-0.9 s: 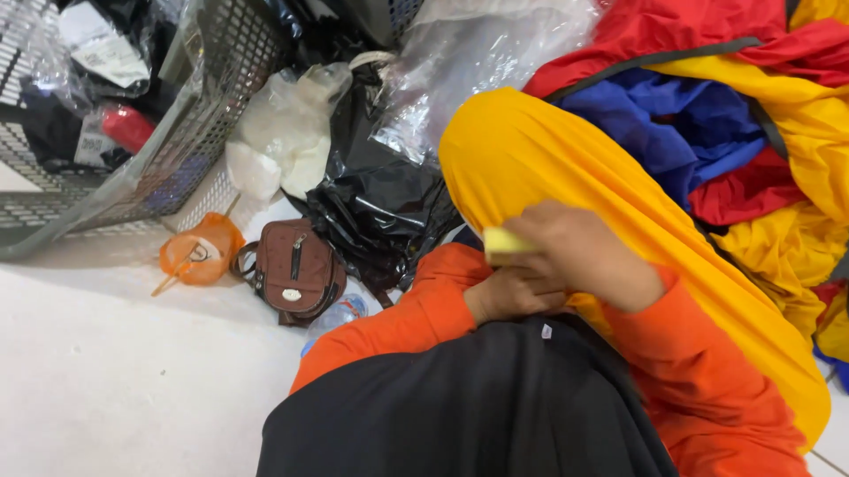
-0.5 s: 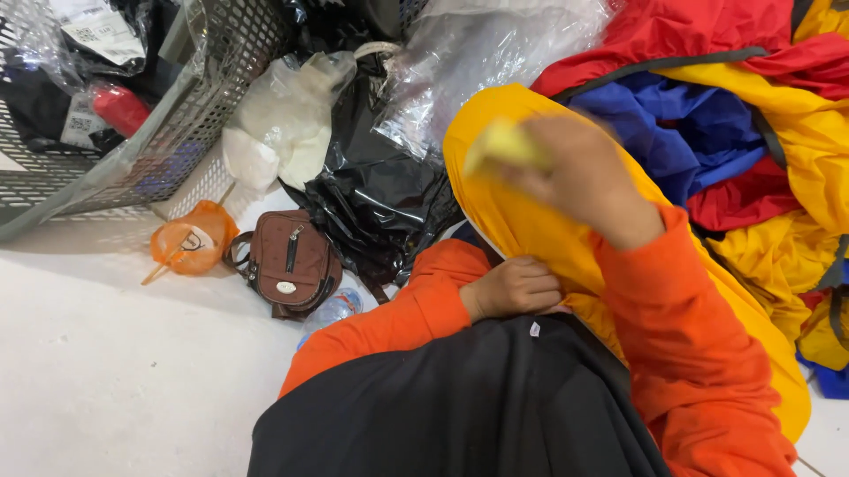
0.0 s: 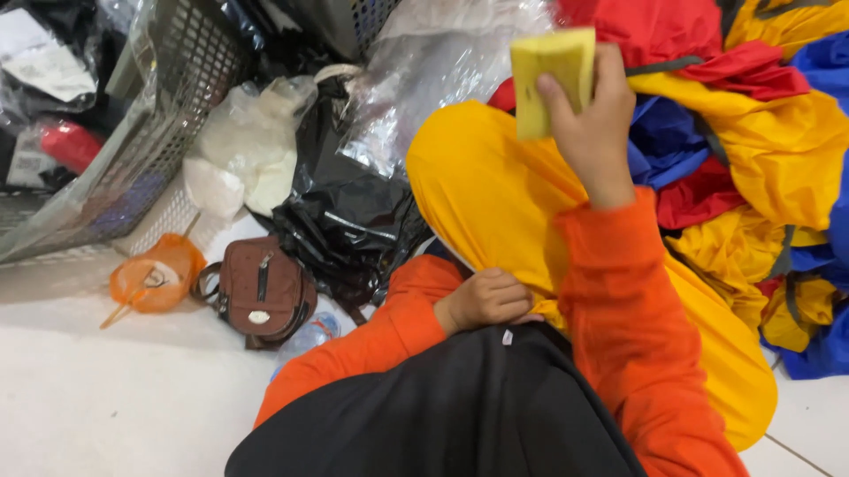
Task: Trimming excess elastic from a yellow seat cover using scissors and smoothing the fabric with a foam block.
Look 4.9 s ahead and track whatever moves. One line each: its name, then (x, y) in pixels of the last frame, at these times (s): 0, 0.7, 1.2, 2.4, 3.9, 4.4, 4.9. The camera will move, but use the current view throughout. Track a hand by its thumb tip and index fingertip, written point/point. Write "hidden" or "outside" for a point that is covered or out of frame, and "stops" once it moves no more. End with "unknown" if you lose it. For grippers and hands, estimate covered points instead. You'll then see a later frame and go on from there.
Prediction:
yellow foam block: (552, 81) (592, 244) (547, 246) (677, 387) (706, 341) outside hidden
yellow seat cover: (564, 238) (614, 270) (614, 270) (602, 299) (583, 304) (625, 319) (631, 320)
left hand: (545, 312)/(524, 305) (543, 331)/(541, 297) (356, 215)/(381, 181) (468, 132)/(479, 124) (432, 126)/(444, 130) (457, 130)/(452, 130) (464, 119)/(454, 122)
right hand: (536, 74)/(572, 54) (577, 243)/(615, 237) (552, 258)/(561, 239) (672, 395)/(707, 375) (699, 351)/(738, 345) outside (824, 461)/outside

